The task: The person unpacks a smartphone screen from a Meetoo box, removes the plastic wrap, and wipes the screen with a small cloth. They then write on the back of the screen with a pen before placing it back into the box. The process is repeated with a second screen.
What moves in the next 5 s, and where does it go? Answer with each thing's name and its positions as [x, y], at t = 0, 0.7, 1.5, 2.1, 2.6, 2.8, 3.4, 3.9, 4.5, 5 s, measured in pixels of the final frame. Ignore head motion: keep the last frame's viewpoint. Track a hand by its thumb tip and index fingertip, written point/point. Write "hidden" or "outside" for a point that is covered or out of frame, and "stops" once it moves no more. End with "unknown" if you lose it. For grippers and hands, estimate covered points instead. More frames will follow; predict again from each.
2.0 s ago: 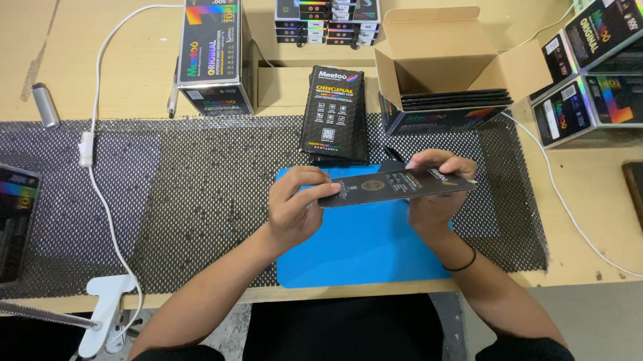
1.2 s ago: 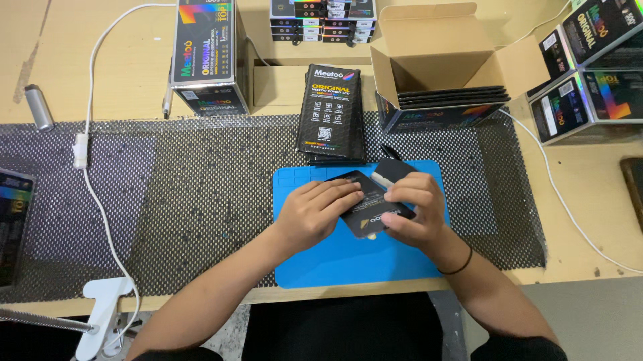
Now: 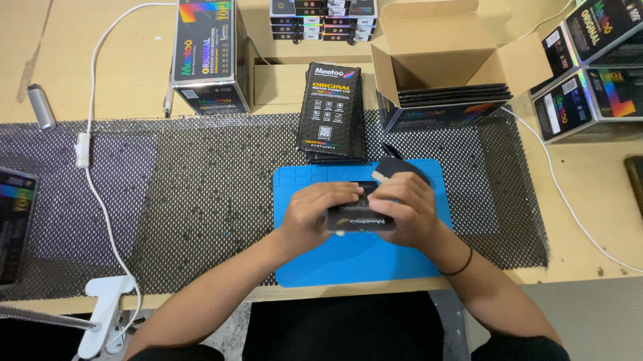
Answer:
smartphone screen: [360, 211] [324, 154] [354, 178] [354, 180] [348, 179] [344, 165] [369, 166] [352, 211] [350, 218] [353, 219]
left hand: [356, 204]/[366, 203] [326, 172]/[312, 165] [315, 174]/[307, 176] [313, 176]/[308, 178] [311, 172]/[302, 176] [325, 172]/[309, 166] [334, 178]/[292, 141] [355, 208]/[350, 204] [354, 215]/[341, 218] [354, 213]/[345, 217]
right hand: [359, 215]/[367, 208] [358, 191]/[361, 177] [395, 170]/[395, 174] [394, 175]/[397, 179] [389, 186]/[398, 184] [383, 197]/[395, 177] [390, 179]/[404, 170] [350, 229]/[359, 227] [363, 228]/[357, 228] [351, 219]/[358, 213]

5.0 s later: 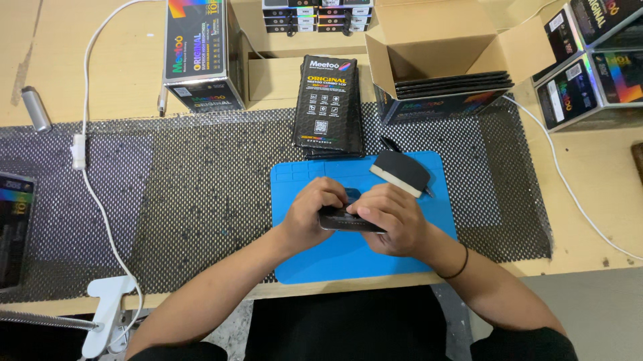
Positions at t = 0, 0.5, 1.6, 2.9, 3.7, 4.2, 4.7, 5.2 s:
smartphone screen: [350, 215] [360, 187] [350, 200] [347, 224] [347, 229] stops
black pen: [393, 146] [393, 146] [393, 149] [409, 139] [386, 188] [378, 196] stops
left hand: [352, 208]/[342, 213] [347, 196]/[341, 184] [327, 171]/[334, 169] [320, 195]/[310, 199] [325, 227]/[318, 224] [340, 236]/[327, 233] [330, 233]/[318, 242] [330, 233]/[318, 240]
right hand: [348, 215]/[354, 210] [363, 202]/[364, 179] [400, 150]/[403, 143] [406, 143]/[402, 126] [353, 218]/[361, 209] [342, 209]/[357, 211] stops

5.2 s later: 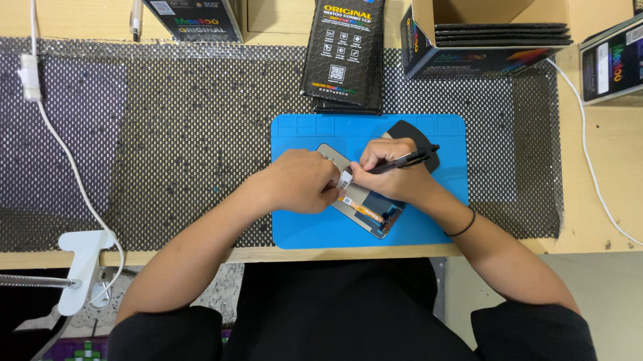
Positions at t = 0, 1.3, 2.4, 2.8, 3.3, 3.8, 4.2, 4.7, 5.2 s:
smartphone screen: [359, 194] [359, 193] [353, 191] [356, 192] [384, 155] [393, 153] [427, 108] [489, 60] [487, 60]
black pen: [400, 162] [402, 164] [369, 138] [384, 173] stops
black Meetoo bubble pouch: [344, 50] [344, 50] [344, 50] [344, 50] [347, 37] [336, 83] [333, 84] [361, 108] [370, 116]
left hand: [337, 196]/[323, 202] [337, 197]/[324, 202] [317, 212]/[326, 152] [317, 213]/[325, 153] [322, 98]/[320, 61] [327, 112]/[305, 74] [320, 112]/[306, 50] [356, 169]/[333, 85] [364, 166]/[354, 86]
right hand: [350, 168]/[369, 179] [352, 165]/[372, 177] [369, 159]/[378, 152] [347, 183]/[355, 172] [398, 136]/[395, 149] [404, 130]/[400, 140] [460, 107]/[511, 49] [522, 82]/[581, 60] [528, 79]/[590, 59]

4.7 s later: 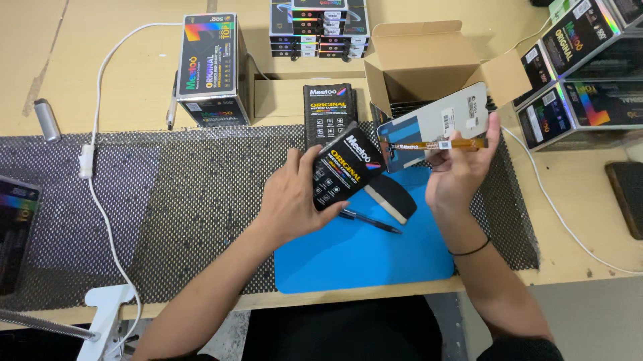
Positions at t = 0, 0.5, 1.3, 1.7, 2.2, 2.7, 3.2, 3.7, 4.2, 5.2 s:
smartphone screen: [434, 127] [432, 127] [386, 145] hidden hidden hidden hidden hidden hidden hidden
black pen: [368, 221] [368, 221] [368, 221] [368, 221] [365, 212] [372, 212] [380, 211] [356, 207] [397, 173] hidden
black Meetoo bubble pouch: [344, 168] [350, 173] [349, 170] [348, 172] [398, 78] [452, 92] [444, 93] stops
black Meetoo bubble pouch: [330, 118] [330, 118] [330, 118] [330, 118] [330, 118] [330, 118] [330, 118] [351, 116] [319, 101] [375, 159]
left hand: [342, 215]/[318, 153] [348, 212]/[332, 152] [343, 204]/[326, 149] [334, 187]/[331, 163] [387, 99]/[377, 99] [438, 110]/[438, 95] [387, 165]/[376, 163] [333, 154]/[312, 159] [291, 139]/[297, 131] [378, 226]/[346, 144]
right hand: [460, 140]/[500, 122] [464, 138]/[503, 121] [400, 171]/[412, 148] [389, 172]/[392, 154] [378, 229]/[366, 230] [384, 222]/[376, 220] [377, 218]/[365, 221] [346, 222]/[345, 204] [388, 185]/[387, 173] [411, 157]/[409, 139]

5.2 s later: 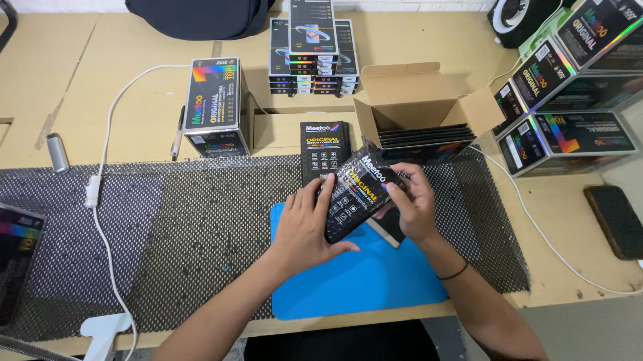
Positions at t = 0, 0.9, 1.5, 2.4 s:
black Meetoo bubble pouch: [356, 195] [346, 183] [315, 172] [320, 155]
smartphone screen: hidden [400, 162] [400, 180] [369, 214]
left hand: [363, 256]/[332, 179] [321, 215]/[336, 188] [303, 195]/[297, 177] [347, 230]/[338, 201]
right hand: [393, 191]/[391, 174] [425, 163]/[420, 168] [449, 160]/[433, 162] [393, 177]/[393, 169]

